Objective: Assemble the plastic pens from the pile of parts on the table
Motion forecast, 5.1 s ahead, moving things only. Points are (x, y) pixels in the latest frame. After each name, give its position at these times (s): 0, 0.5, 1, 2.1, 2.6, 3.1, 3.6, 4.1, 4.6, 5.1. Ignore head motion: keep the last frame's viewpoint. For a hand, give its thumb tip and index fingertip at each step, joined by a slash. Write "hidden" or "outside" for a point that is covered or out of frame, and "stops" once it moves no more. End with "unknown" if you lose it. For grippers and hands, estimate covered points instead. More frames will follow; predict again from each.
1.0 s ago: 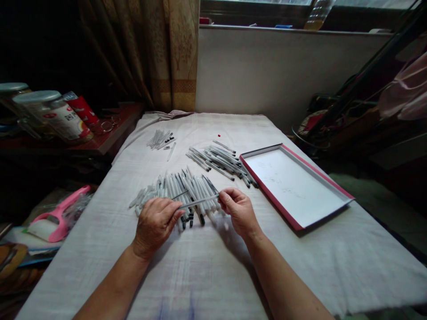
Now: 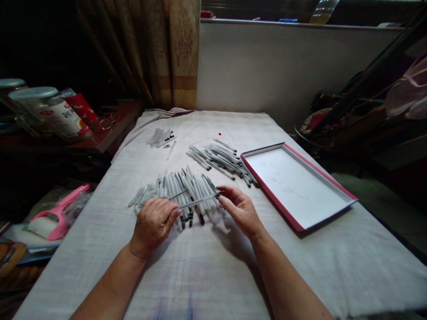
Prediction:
translucent pen barrel: (197, 202) (198, 205) (200, 205) (200, 208) (201, 209) (173, 188) (190, 194) (198, 214) (192, 193) hidden
left hand: (179, 210)/(178, 210) (182, 212)/(180, 212) (180, 214)/(177, 224) (183, 215)/(180, 217) (182, 215)/(180, 216) (161, 196)/(159, 194) (172, 205)/(175, 198) (186, 220)/(183, 219) (152, 192)/(153, 186) (158, 194)/(156, 183)
right hand: (217, 197)/(215, 193) (217, 197)/(218, 199) (221, 199)/(218, 192) (235, 202)/(227, 198) (220, 204)/(221, 210) (235, 188)/(233, 187) (221, 205)/(217, 207) (209, 206)/(217, 223) (202, 196)/(197, 192) (205, 186)/(208, 190)

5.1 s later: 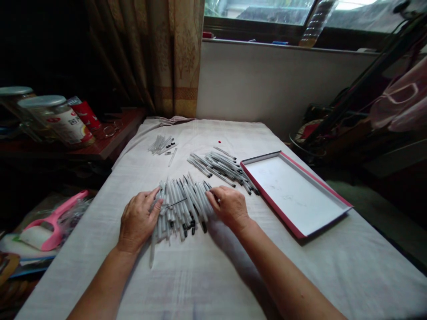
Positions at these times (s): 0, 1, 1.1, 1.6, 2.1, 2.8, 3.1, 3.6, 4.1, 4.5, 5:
left hand: (161, 200)/(159, 189) (181, 216)/(183, 202) (183, 219)/(184, 210) (184, 219)/(182, 217) (185, 220)/(183, 217) (186, 221)/(184, 218) (187, 221)/(185, 220) (183, 219)/(181, 219) (186, 221)/(184, 221) (185, 222)/(185, 221) (179, 217)/(176, 212)
right hand: (208, 193)/(210, 197) (221, 206)/(220, 219) (223, 203)/(223, 219) (223, 209)/(218, 208) (223, 209)/(219, 211) (223, 213)/(219, 210) (224, 212)/(222, 216) (238, 201)/(236, 204) (236, 205)/(231, 207) (228, 208)/(225, 215) (240, 196)/(237, 199)

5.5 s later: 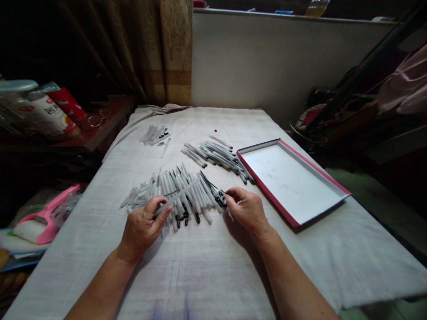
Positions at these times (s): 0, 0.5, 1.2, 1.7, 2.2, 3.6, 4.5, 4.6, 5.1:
translucent pen barrel: (179, 195) (198, 211) (212, 183) hidden hidden hidden hidden hidden hidden
left hand: (170, 207)/(167, 202) (183, 219)/(184, 212) (149, 191)/(148, 189) (164, 190)/(164, 177) (135, 180)/(138, 174) (183, 207)/(182, 204) (182, 206)/(181, 205) stops
right hand: (226, 194)/(224, 196) (213, 198)/(215, 215) (226, 191)/(221, 187) (222, 194)/(219, 194) (239, 172)/(238, 169) (220, 198)/(218, 203) (220, 199)/(215, 202) (220, 200)/(215, 199) (221, 199)/(216, 197)

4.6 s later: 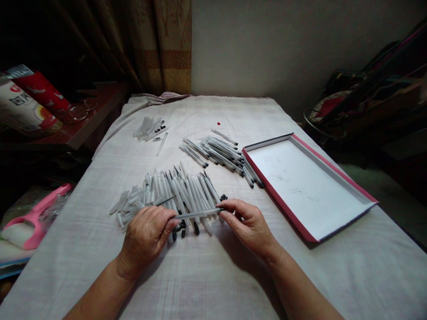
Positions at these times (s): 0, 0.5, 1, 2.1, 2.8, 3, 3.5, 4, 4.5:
translucent pen barrel: (197, 214) (198, 214) (190, 208) (190, 208) (193, 208) (204, 225) (199, 227) (189, 236) (222, 186)
small black pen tip: hidden (222, 209) (238, 194) hidden hidden hidden hidden hidden hidden
left hand: (176, 220)/(176, 217) (176, 221)/(176, 221) (166, 217)/(167, 227) (168, 218)/(168, 213) (175, 221)/(174, 214) (187, 233)/(185, 224) (188, 238)/(174, 232) (164, 232)/(146, 249) (149, 198)/(148, 192)
right hand: (222, 212)/(216, 209) (224, 211)/(218, 208) (237, 199)/(231, 196) (245, 193)/(242, 196) (223, 211)/(219, 209) (221, 213)/(226, 230) (217, 216)/(235, 234) (217, 228)/(219, 235) (234, 193)/(229, 191)

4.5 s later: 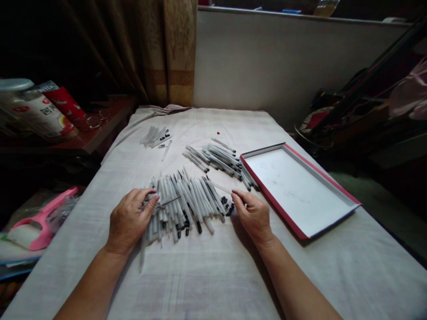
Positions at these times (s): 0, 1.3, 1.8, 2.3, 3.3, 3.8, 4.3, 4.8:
translucent pen barrel: hidden (191, 204) (199, 211) (198, 215) (199, 213) (199, 213) (197, 208) (199, 212)
left hand: (158, 198)/(156, 194) (167, 208)/(169, 193) (176, 218)/(177, 213) (175, 220)/(175, 222) (177, 220)/(174, 220) (178, 220)/(175, 221) (178, 218)/(174, 221) (181, 222)/(177, 222)
right hand: (233, 195)/(228, 194) (218, 204)/(215, 213) (222, 204)/(224, 220) (221, 213)/(217, 209) (224, 208)/(220, 208) (223, 208)/(220, 210) (232, 200)/(229, 202) (225, 206)/(220, 206)

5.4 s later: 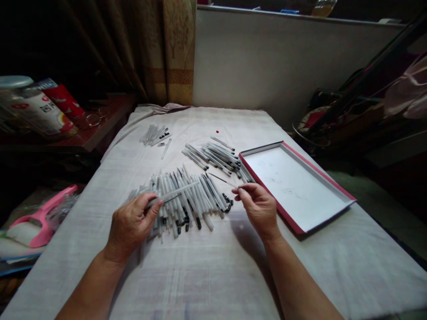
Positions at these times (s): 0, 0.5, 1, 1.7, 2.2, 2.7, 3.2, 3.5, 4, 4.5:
translucent pen barrel: (175, 192) (199, 210) (196, 218) (210, 184) hidden hidden hidden hidden hidden hidden
translucent pen with black tip: hidden hidden hidden hidden (223, 170) (220, 168) (196, 194) (200, 205) stops
left hand: (161, 203)/(158, 199) (180, 216)/(181, 212) (182, 221)/(176, 229) (158, 192)/(154, 190) (157, 196)/(157, 188) (153, 195)/(156, 188) (166, 202)/(165, 187) (174, 212)/(178, 205) (175, 214)/(175, 221) (176, 214)/(177, 221)
right hand: (239, 188)/(239, 189) (219, 207)/(216, 212) (212, 216)/(215, 225) (220, 196)/(216, 189) (233, 179)/(231, 175) (230, 175)/(231, 175) (225, 199)/(225, 202) (221, 203)/(221, 207) (225, 202)/(219, 199) (225, 202)/(219, 200)

